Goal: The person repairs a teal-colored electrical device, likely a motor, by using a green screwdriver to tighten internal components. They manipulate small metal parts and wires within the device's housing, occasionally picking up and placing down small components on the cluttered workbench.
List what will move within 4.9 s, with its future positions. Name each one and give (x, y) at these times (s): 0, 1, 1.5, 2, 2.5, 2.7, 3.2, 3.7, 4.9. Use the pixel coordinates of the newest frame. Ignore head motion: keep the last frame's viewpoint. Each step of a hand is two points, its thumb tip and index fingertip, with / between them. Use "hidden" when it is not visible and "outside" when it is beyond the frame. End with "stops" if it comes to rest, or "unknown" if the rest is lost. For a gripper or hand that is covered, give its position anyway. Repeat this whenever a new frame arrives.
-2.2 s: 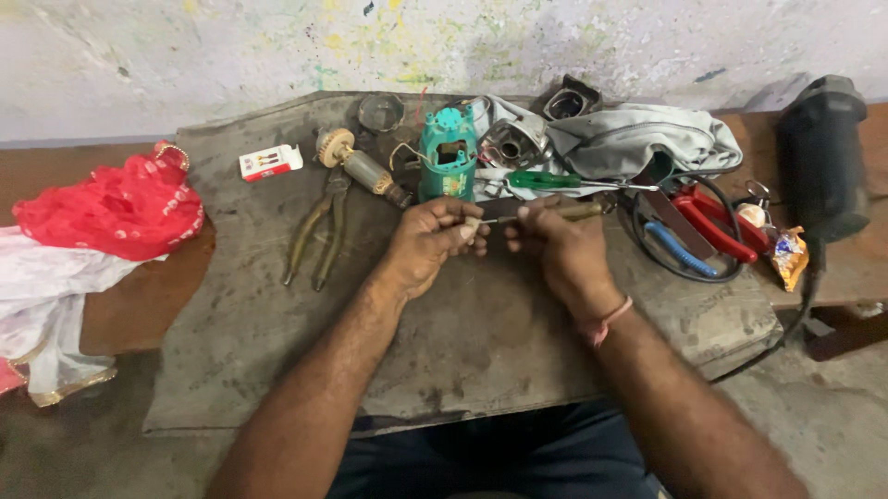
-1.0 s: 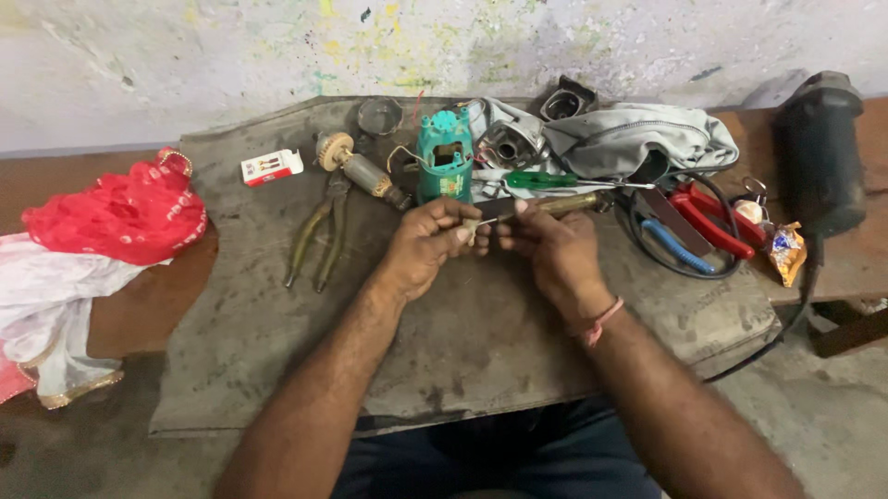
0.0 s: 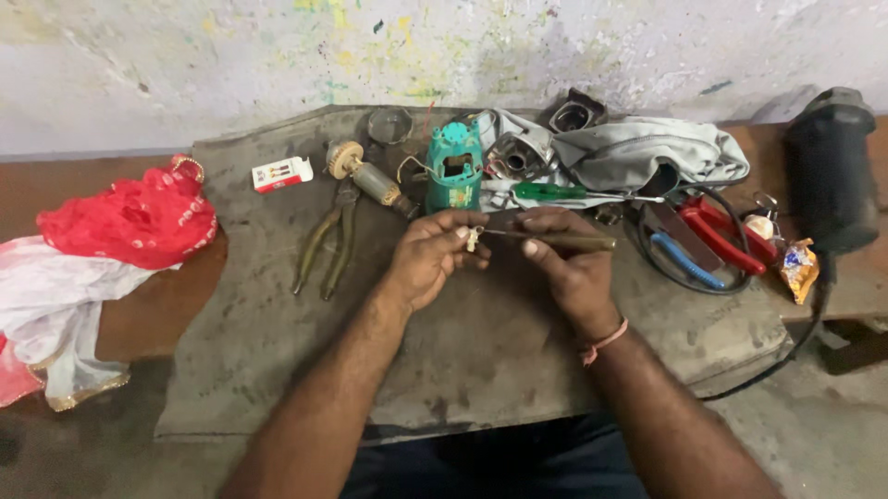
olive-handled tester screwdriver: (552, 238) (509, 271) (551, 223) (552, 221) (558, 227) (554, 241) (554, 260) (542, 263) (551, 269)
left hand: (464, 231)/(482, 218) (475, 241)/(487, 228) (478, 249)/(483, 222) (485, 256)/(485, 222) (488, 252)/(484, 224) (489, 251)/(484, 225) (487, 245)/(481, 217) stops
right hand: (526, 243)/(530, 226) (501, 271)/(486, 259) (518, 217)/(517, 216) (529, 217)/(526, 217) (539, 231)/(536, 219) (521, 246)/(527, 233) (515, 258)/(520, 244) (504, 262)/(508, 249) (517, 257)/(522, 251)

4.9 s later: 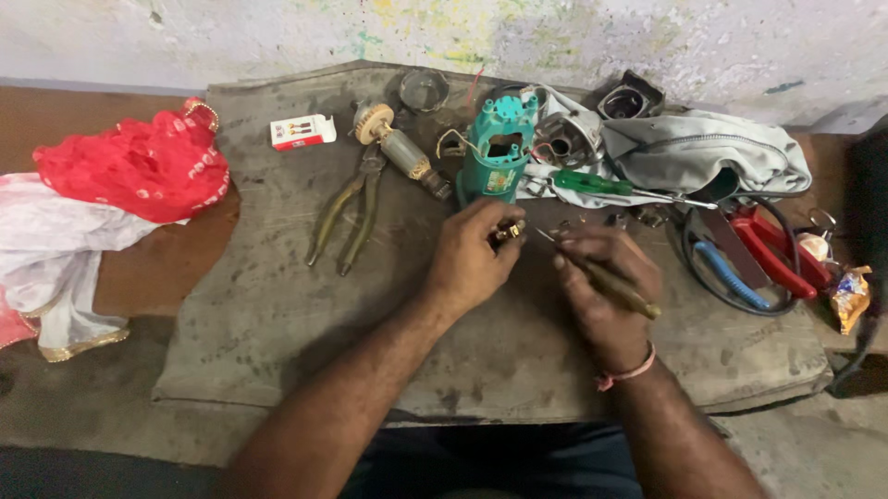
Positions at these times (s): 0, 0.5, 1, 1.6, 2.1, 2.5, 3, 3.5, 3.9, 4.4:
olive-handled tester screwdriver: (599, 274) (580, 272) (598, 271) (601, 275) (581, 271) (573, 258) (583, 251) (600, 218) (578, 281) (576, 270)
right hand: (562, 257)/(568, 251) (544, 258)/(550, 247) (550, 252)/(562, 245) (563, 252)/(573, 248) (545, 255)/(552, 244) (546, 251)/(549, 234) (542, 233)/(553, 225) (588, 203)/(583, 198) (542, 270)/(548, 257) (537, 257)/(544, 246)

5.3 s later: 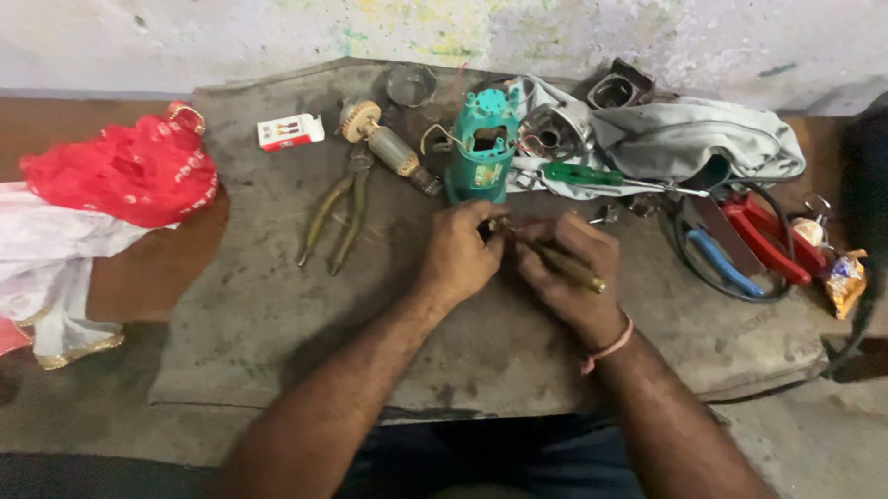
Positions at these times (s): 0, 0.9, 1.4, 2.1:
olive-handled tester screwdriver: (554, 259) (561, 252) (583, 250) (565, 242)
right hand: (524, 249)/(529, 237) (525, 239)/(532, 231) (546, 233)/(557, 228) (528, 236)/(539, 234)

